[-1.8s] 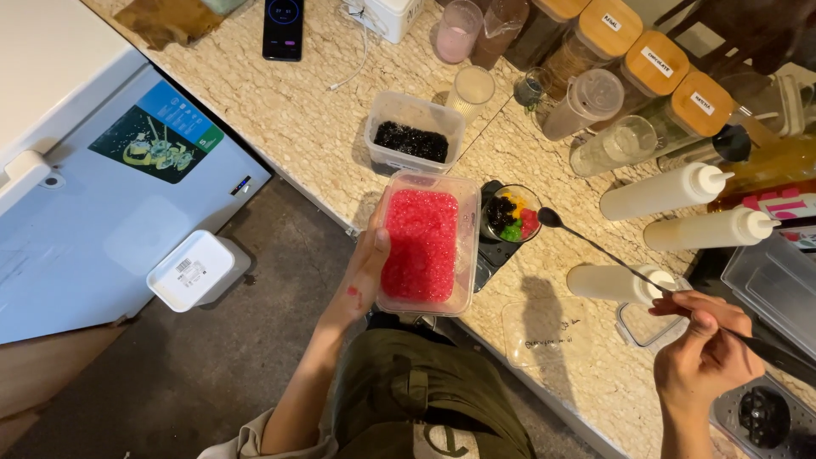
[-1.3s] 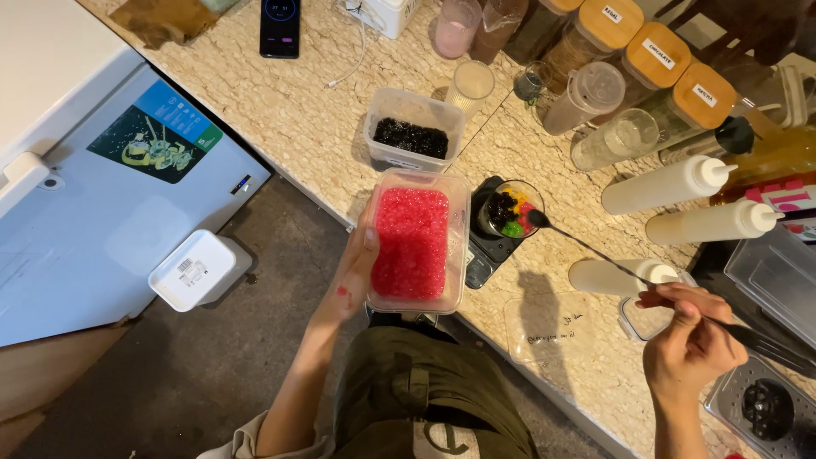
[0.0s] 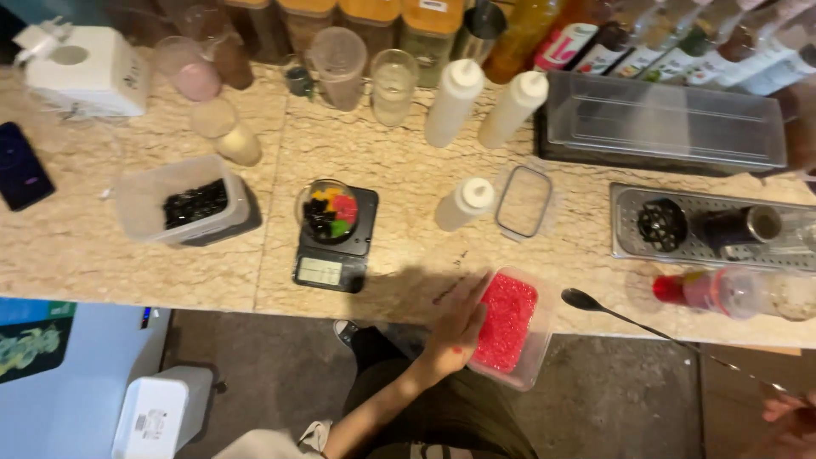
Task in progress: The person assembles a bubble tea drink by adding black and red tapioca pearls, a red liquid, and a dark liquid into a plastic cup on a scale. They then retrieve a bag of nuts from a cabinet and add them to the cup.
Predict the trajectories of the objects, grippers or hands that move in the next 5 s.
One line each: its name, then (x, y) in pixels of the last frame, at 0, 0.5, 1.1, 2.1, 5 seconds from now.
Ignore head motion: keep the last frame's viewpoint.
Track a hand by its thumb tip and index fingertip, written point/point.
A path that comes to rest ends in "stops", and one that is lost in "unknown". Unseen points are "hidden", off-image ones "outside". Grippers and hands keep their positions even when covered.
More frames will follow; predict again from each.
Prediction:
clear tub of red pearls: (509, 326) (557, 278) stops
clear lid with handwriting: (437, 289) (437, 289) (437, 289) (479, 287) (558, 269)
left hand: (482, 305)/(489, 274) (552, 267)/(541, 240) (459, 325)/(426, 263) (450, 333)/(462, 293) (374, 439)/(366, 430)

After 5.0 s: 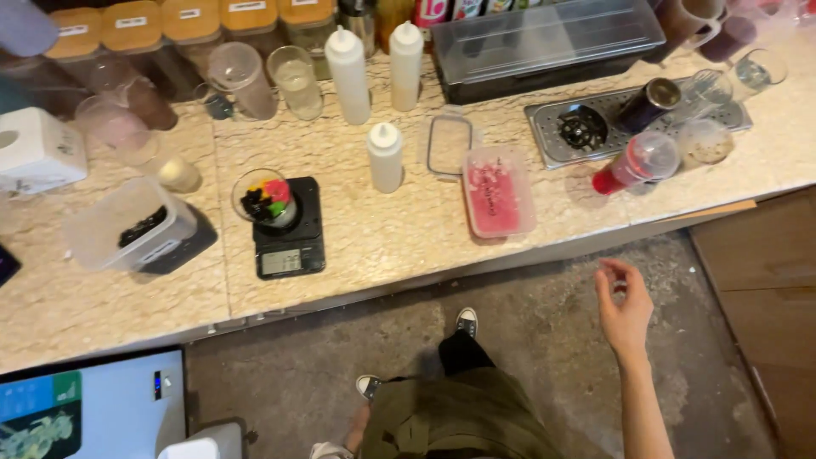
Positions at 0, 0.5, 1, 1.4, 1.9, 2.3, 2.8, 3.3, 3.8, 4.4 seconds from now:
lidded plastic cup of red syrup: (637, 162) (632, 168) (618, 193) (471, 234) (301, 260) (261, 258) (259, 234) (221, 202) (219, 193) (197, 192)
left hand: (389, 417)/(382, 413) (410, 317)/(413, 304) (324, 281)/(305, 263) (325, 290)/(304, 260) (323, 300)/(308, 246) (326, 316)/(321, 254) (190, 291)/(202, 299) (161, 291)/(181, 309) stops
right hand: (599, 272)/(606, 262) (598, 178)/(647, 168) (609, 175)/(641, 185) (471, 239)/(479, 227) (316, 290)/(348, 244) (291, 294)/(309, 242) (308, 268)/(331, 217) (279, 238)/(274, 175) (266, 225)/(254, 166) (252, 220)/(226, 162)

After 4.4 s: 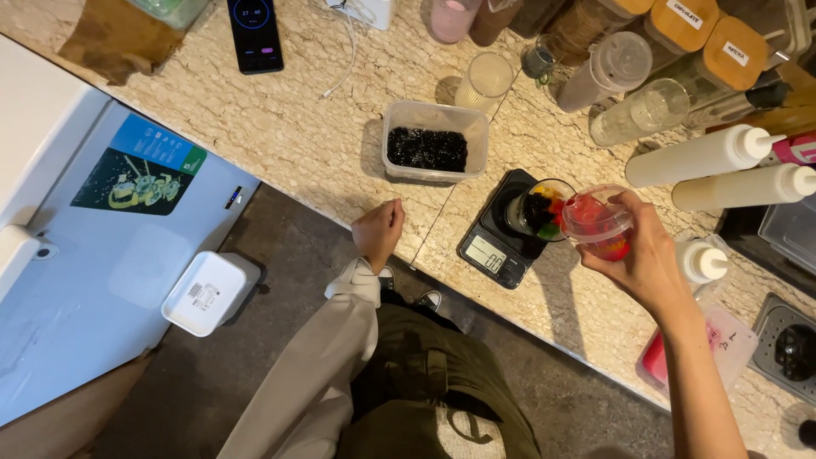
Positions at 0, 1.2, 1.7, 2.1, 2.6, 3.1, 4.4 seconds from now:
lidded plastic cup of red syrup: (599, 222) (619, 228) (611, 253) (591, 240) (604, 217) (660, 259) outside
left hand: (398, 202)/(398, 225) (398, 202)/(397, 225) (399, 201)/(398, 224) (399, 200)/(398, 222) (400, 200)/(399, 222) (403, 202)/(400, 221) outside
right hand: (579, 257)/(619, 198) (600, 262)/(642, 202) (593, 284)/(628, 230) (574, 275)/(606, 214) (585, 247)/(623, 194) (616, 275)/(714, 259) (784, 447)/outside

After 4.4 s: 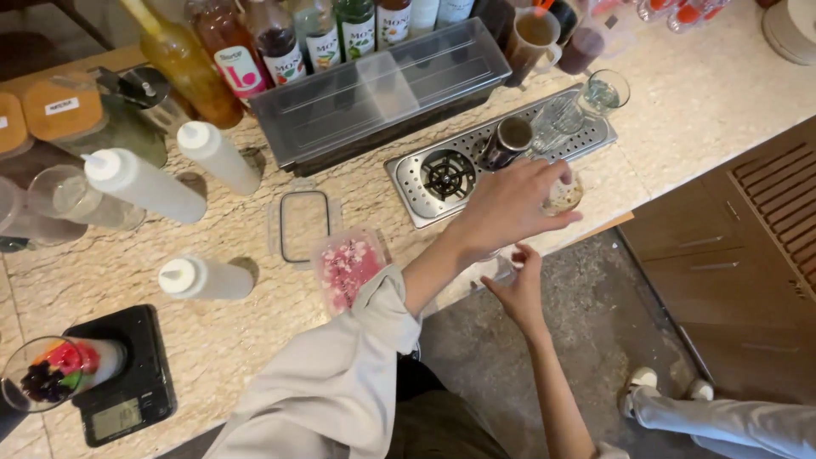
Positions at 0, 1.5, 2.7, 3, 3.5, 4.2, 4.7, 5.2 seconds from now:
lidded plastic cup of red syrup: (497, 269) (492, 227) stops
lidded plastic cup of dark syrup: (558, 191) outside outside outside outside outside outside outside
left hand: (569, 222)/(559, 185) outside outside outside outside outside outside outside
right hand: (482, 273)/(529, 239) (219, 409)/(195, 405) outside outside (41, 404)/outside (38, 385)/outside (44, 377)/outside (50, 368)/outside

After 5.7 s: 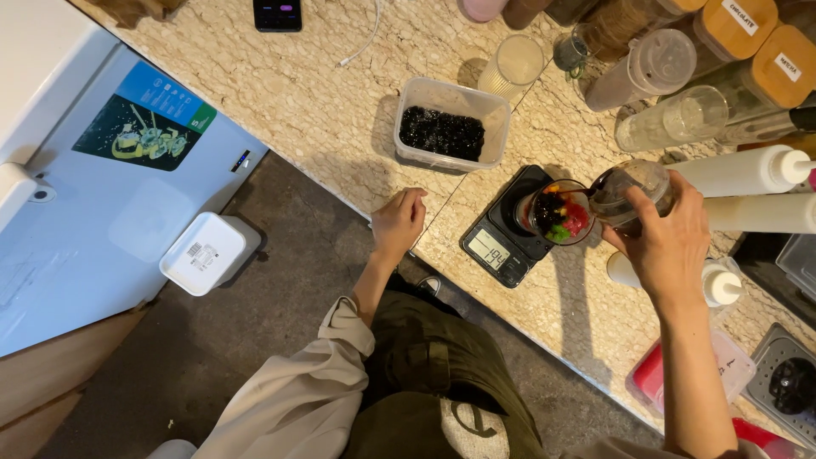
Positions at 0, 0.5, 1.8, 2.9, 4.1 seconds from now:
lidded plastic cup of dark syrup: (631, 195) (655, 215) (706, 241) outside outside
left hand: (417, 196)/(424, 194) (416, 198)/(423, 196) (418, 195)/(426, 193) (534, 325)/(547, 312) (573, 360)/(578, 344)
right hand: (603, 227)/(630, 185) (627, 247)/(657, 204) (660, 253)/(758, 253) outside outside

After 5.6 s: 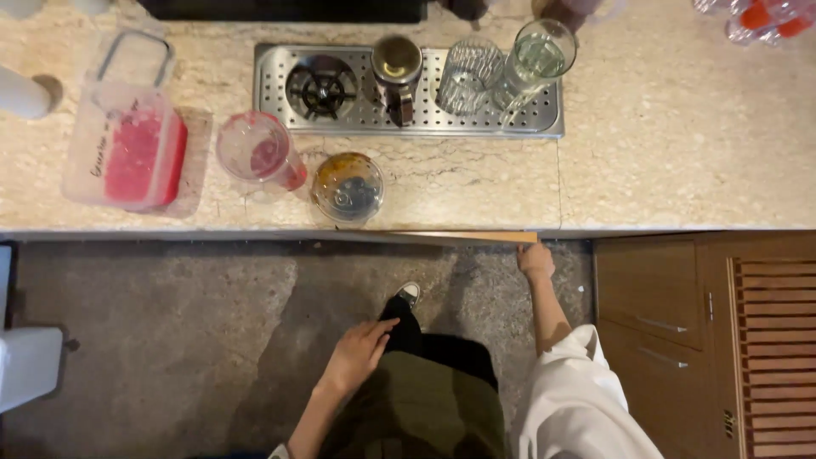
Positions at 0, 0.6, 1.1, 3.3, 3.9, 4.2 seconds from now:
cabinet door with grey inner face: (663, 235) (654, 253) (672, 341) (572, 271) stops
left hand: (388, 343)/(398, 327) (518, 311)/(524, 291) (565, 385)/(587, 373) (462, 241)/(462, 242) (466, 239)/(466, 239) (468, 245)/(467, 250)
right hand: (520, 247)/(531, 253) (525, 279)/(528, 286) (584, 432)/(586, 425) (507, 230)/(507, 224) (507, 172)/(509, 168) (503, 191)/(505, 188)

